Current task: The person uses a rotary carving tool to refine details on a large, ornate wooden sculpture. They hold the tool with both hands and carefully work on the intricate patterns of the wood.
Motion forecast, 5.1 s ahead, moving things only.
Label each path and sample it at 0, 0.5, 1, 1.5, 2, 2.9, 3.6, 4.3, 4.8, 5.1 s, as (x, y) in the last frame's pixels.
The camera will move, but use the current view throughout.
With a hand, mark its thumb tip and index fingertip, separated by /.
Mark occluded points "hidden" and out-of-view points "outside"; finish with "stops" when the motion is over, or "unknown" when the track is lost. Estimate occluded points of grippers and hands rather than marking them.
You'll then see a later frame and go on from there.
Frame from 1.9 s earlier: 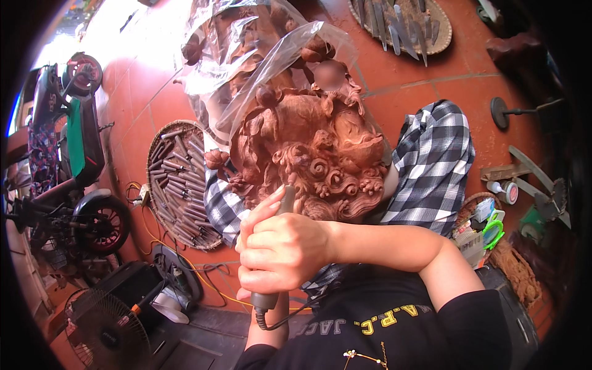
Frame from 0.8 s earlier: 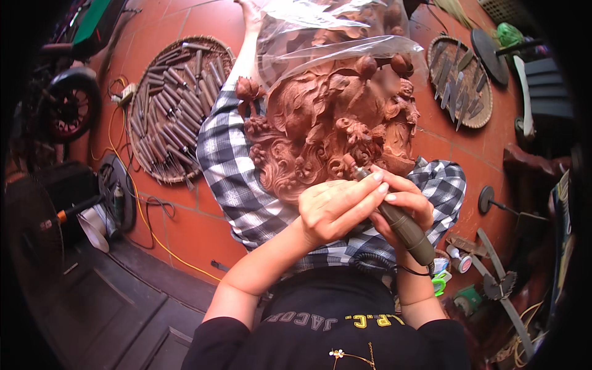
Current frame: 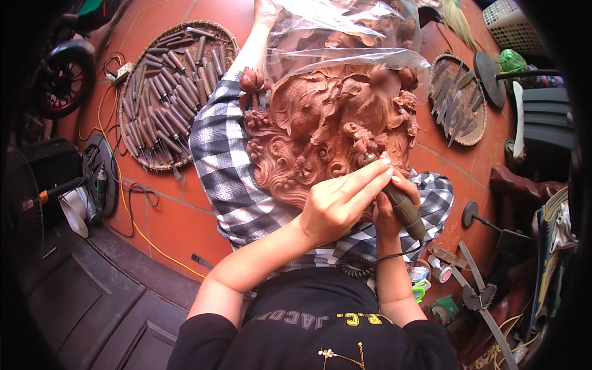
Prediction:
gray-green rotary carving tool: (401, 203) (396, 202) (392, 212) (405, 218) (414, 226) (444, 182) (457, 153) (426, 197) (411, 216) (393, 218)
left hand: (370, 187)/(388, 170) (368, 186)/(388, 170) (361, 190)/(379, 179) (368, 195)/(379, 170) (378, 204)/(379, 182) (388, 159)/(415, 166) (401, 152)/(438, 165) (385, 168)/(407, 177) (383, 171)/(407, 166) (377, 171)/(400, 162)
right hand: (371, 193)/(391, 180) (365, 195)/(386, 178) (358, 197)/(377, 184) (374, 199)/(385, 179) (386, 200)/(401, 181) (404, 175)/(405, 150) (420, 168)/(422, 140) (404, 186)/(404, 161) (386, 198)/(381, 171) (378, 193)/(363, 171)

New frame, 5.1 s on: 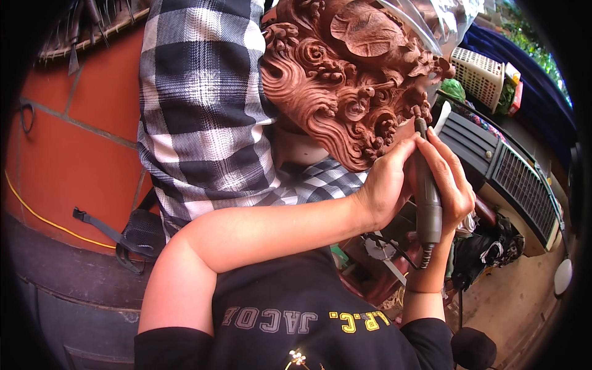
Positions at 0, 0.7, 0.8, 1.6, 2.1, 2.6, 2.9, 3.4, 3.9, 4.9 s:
gray-green rotary carving tool: (426, 185) (434, 193) (436, 192) (455, 182) (450, 186) (428, 190) (424, 190) (447, 190) (462, 173) (455, 172)
left hand: (409, 136)/(433, 140) (411, 148)/(431, 150) (414, 147)/(432, 149) (427, 139)/(443, 153) (421, 142)/(440, 149) (407, 142)/(427, 143) (405, 143)/(425, 144) (420, 139)/(438, 146) (437, 136)/(448, 157) (425, 127)/(439, 143)
right hand: (420, 159)/(424, 138) (416, 169)/(425, 150) (417, 169)/(427, 150) (429, 159)/(439, 142) (425, 164)/(436, 145) (418, 164)/(423, 145) (415, 165)/(421, 145) (424, 163)/(436, 146) (434, 155)/(444, 138) (429, 146)/(441, 133)

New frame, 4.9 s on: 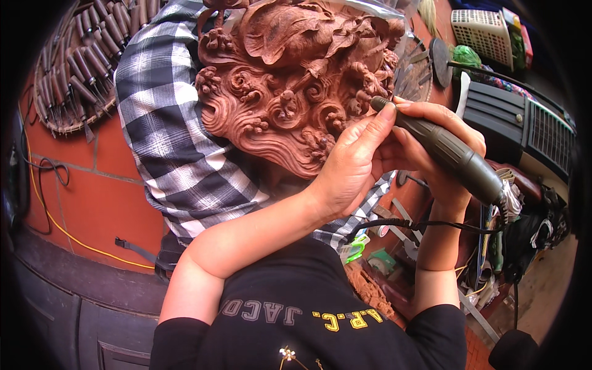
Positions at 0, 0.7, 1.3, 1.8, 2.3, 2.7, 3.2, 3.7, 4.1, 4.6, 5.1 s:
gray-green rotary carving tool: (441, 148) (439, 157) (374, 183) (386, 187) (445, 144) (443, 140) (409, 176) (418, 179) (403, 182) (383, 189) (434, 145)
left hand: (381, 106)/(413, 118) (380, 109)/(409, 122) (341, 121)/(377, 113) (335, 125)/(372, 120) (388, 106)/(419, 121) (384, 107)/(415, 119) (359, 120)/(390, 116) (366, 124)/(395, 120) (358, 129)/(387, 125) (348, 129)/(382, 128) (372, 116)/(400, 122)
right hand: (395, 126)/(404, 105) (395, 134)/(404, 112) (372, 157)/(367, 128) (378, 163)/(378, 131) (404, 134)/(409, 110) (401, 129)/(404, 107) (386, 151)/(386, 123) (387, 153)/(392, 126) (380, 160)/(383, 131) (379, 169)/(378, 134) (396, 135)/(400, 112)

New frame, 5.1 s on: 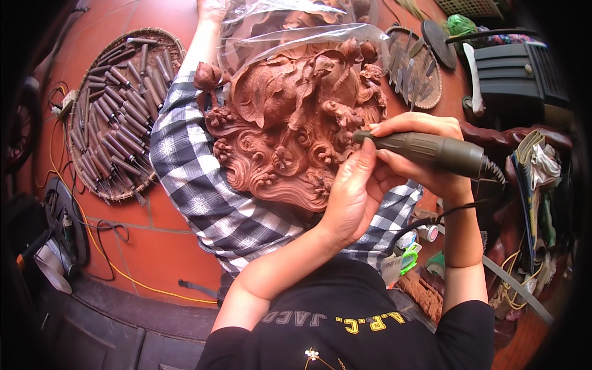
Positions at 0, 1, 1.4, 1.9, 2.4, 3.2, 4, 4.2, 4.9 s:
gray-green rotary carving tool: (425, 150) (428, 150) (437, 105) (426, 102) (429, 114) (429, 122) (401, 76) (411, 89) (440, 149)
left hand: (358, 142)/(390, 137) (365, 147)/(401, 143) (422, 209)/(426, 174) (430, 199)/(419, 130) unknown
right hand: (381, 154)/(378, 132) (379, 154)/(376, 131) (416, 110)/(406, 89) (404, 109)/(390, 92) (392, 117)/(389, 93) (397, 126)/(392, 104) (374, 92)/(369, 73) (374, 113)/(373, 90) (390, 160)/(395, 124)

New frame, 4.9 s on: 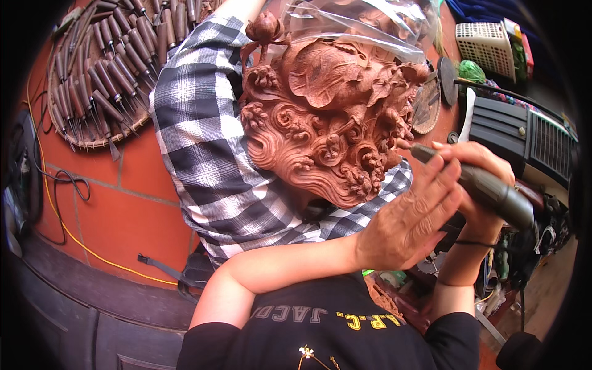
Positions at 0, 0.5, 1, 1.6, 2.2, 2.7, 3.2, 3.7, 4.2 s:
gray-green rotary carving tool: (475, 183) (412, 251) (346, 242) (367, 210) (372, 204) (372, 208) (371, 201) (379, 199) (379, 200)
left hand: (436, 230)/(458, 188) (375, 211)/(393, 195) (360, 192)/(371, 178) (362, 163)/(379, 139) (365, 163)/(391, 135) (369, 177)/(386, 144) (367, 167)/(388, 134) (375, 170)/(391, 136) (370, 166)/(389, 137)
right hand: (440, 180)/(446, 152) (386, 228)/(402, 214) (327, 270)/(341, 261) (336, 217)/(358, 202) (346, 201)/(373, 185) (339, 206)/(366, 194) (339, 200)/(363, 190) (348, 196)/(373, 187) (345, 197)/(371, 188)

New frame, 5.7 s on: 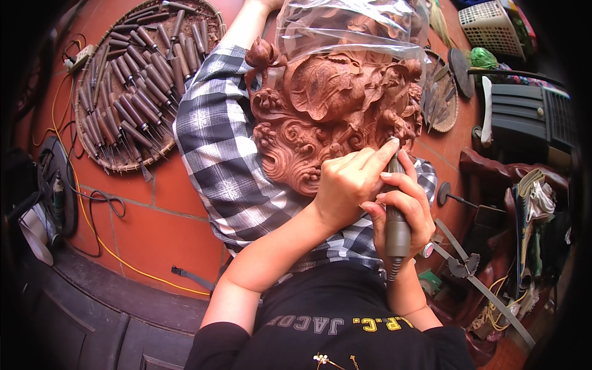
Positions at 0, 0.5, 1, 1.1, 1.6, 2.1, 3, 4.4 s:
gray-green rotary carving tool: (397, 205) (398, 212) (408, 204) (406, 206) (419, 206) (421, 207) (425, 199) (406, 180)
left hand: (387, 176)/(395, 139) (380, 184)/(389, 148) (388, 172)/(396, 138) (388, 173)/(395, 139) (390, 175)/(394, 141) (387, 176)/(399, 148) (392, 174)/(408, 150) (380, 176)/(402, 148)
right hand: (358, 203)/(380, 194) (360, 214)/(382, 201) (373, 198)/(391, 190) (373, 201)/(390, 193) (379, 207)/(398, 194) (389, 217)/(407, 200) (406, 219)/(418, 202) (412, 190)/(409, 174)

